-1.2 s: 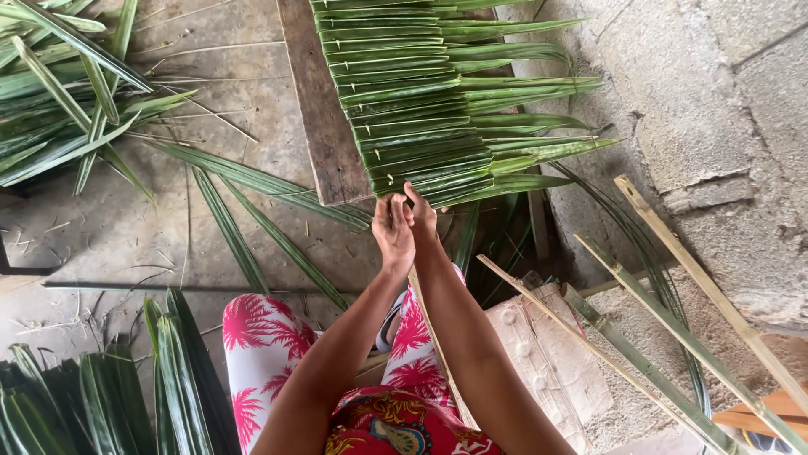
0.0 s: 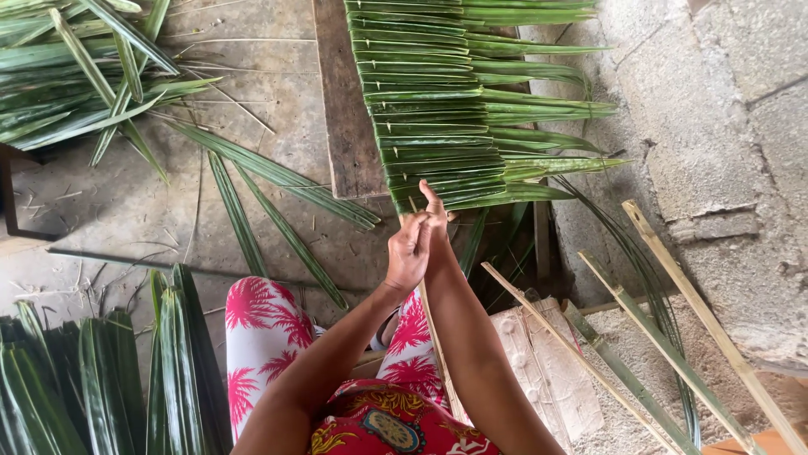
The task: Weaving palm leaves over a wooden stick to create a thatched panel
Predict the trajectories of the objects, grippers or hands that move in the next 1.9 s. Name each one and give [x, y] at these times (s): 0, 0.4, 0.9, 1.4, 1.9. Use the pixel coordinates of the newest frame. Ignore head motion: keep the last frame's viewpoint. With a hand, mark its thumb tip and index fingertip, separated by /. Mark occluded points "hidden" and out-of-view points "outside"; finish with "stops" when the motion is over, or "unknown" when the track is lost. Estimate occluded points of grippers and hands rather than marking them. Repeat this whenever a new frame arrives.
woven palm leaf panel on a wooden stick: [436, 116] [435, 113] [423, 119] [420, 123] [412, 131]
left hand: [430, 221]/[435, 216] [369, 292]/[363, 266] [310, 313]/[302, 297] [207, 356]/[193, 346] outside
right hand: [430, 178]/[439, 199] [424, 172]/[421, 177] [422, 219]/[411, 219] [426, 247]/[422, 234] [435, 252]/[432, 231]

